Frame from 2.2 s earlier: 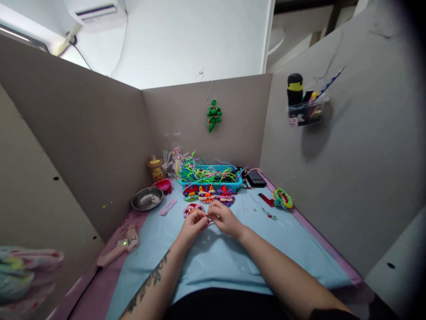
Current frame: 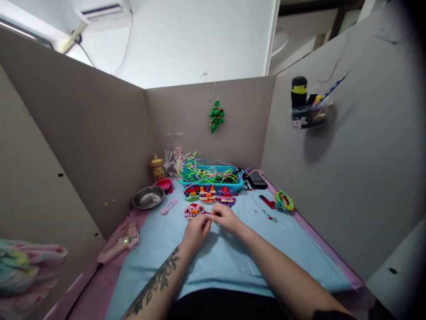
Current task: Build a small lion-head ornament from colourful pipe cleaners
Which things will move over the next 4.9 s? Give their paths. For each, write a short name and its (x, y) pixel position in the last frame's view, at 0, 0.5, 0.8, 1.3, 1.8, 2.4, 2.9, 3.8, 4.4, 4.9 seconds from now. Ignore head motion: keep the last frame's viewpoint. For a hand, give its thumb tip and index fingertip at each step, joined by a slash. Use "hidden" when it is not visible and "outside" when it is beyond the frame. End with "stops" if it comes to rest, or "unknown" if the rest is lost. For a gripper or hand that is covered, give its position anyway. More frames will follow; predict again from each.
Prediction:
red pipe cleaner: (207, 214) (207, 223) (205, 225) (205, 215) (190, 204) (187, 201) (192, 202) (197, 203) (202, 202) (197, 200)
right hand: (211, 217)/(214, 220) (212, 217)/(206, 221) (211, 218)/(205, 220) (210, 215)/(211, 219) (212, 216)/(210, 219) (209, 218)/(210, 218) (209, 216)/(205, 216) (208, 218)/(204, 217) (209, 219)/(209, 223) (207, 220)/(207, 216)

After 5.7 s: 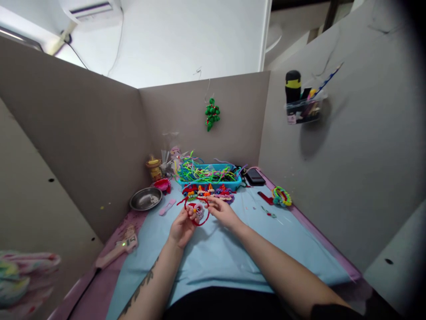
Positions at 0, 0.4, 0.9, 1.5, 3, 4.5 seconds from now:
red pipe cleaner: (200, 224) (197, 217) (198, 215) (203, 204) (207, 212) (213, 226)
left hand: (189, 209)/(189, 211) (185, 207)/(185, 209) (182, 208)/(181, 207) (192, 210)/(190, 203) (201, 214)/(201, 216) (203, 217)/(201, 218)
right hand: (207, 208)/(205, 199) (213, 201)/(213, 204) (217, 198)/(219, 198) (218, 197)/(219, 194) (206, 211)/(210, 213) (201, 216)/(204, 219)

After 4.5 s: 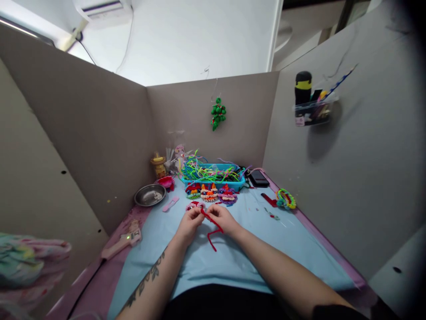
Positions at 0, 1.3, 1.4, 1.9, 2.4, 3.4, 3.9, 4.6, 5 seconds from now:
red pipe cleaner: (216, 224) (210, 229) (209, 230) (218, 219) (218, 220) (214, 219) (215, 217) (215, 213) (216, 214)

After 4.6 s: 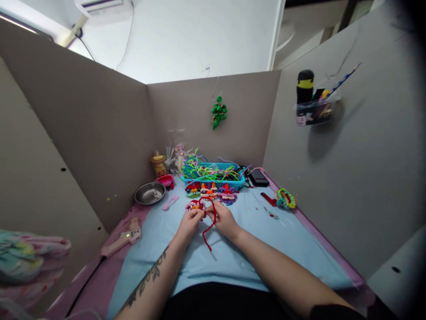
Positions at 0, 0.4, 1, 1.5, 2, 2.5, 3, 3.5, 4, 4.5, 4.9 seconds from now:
red pipe cleaner: (214, 212) (216, 212) (216, 212) (217, 213) (219, 212) (220, 210) (224, 212) (231, 215) (228, 230) (226, 233) (225, 237)
left hand: (205, 211)/(206, 218) (205, 211)/(202, 219) (206, 211)/(203, 219) (205, 211)/(203, 219) (205, 211)/(203, 219) (205, 211)/(204, 219) (206, 213)/(202, 221) (211, 219)/(209, 228) (211, 219)/(208, 228) (207, 215)/(207, 220) (206, 218)/(207, 222)

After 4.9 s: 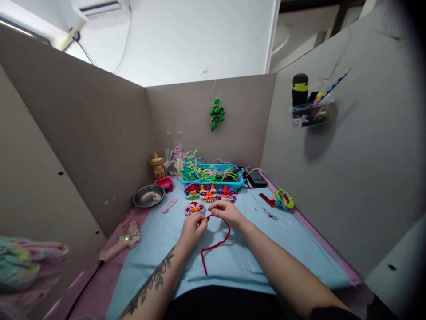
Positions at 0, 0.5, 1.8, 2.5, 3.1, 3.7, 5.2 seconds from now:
red pipe cleaner: (225, 239) (218, 242) (194, 248) (194, 251) (191, 235) (193, 228) (200, 230)
left hand: (206, 220)/(207, 224) (205, 219)/(207, 223) (206, 217)/(208, 220) (209, 219)/(209, 223) (199, 211)/(199, 211) (191, 205)/(198, 205) (210, 218)/(208, 224)
right hand: (211, 211)/(209, 211) (210, 216)/(210, 217) (206, 213)/(207, 214) (209, 211)/(211, 212) (209, 215)/(209, 212) (206, 224)/(208, 217) (205, 213)/(203, 213)

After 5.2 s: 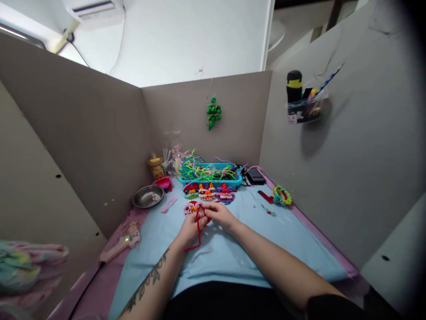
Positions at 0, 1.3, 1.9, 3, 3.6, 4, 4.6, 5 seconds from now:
red pipe cleaner: (199, 228) (190, 211) (209, 228) (203, 234) (200, 236) (208, 227) (192, 220) (190, 224)
left hand: (209, 217)/(207, 223) (206, 214)/(204, 215) (205, 214)/(203, 216) (202, 212)/(203, 212) (199, 211)/(201, 209) (203, 214)/(203, 212) stops

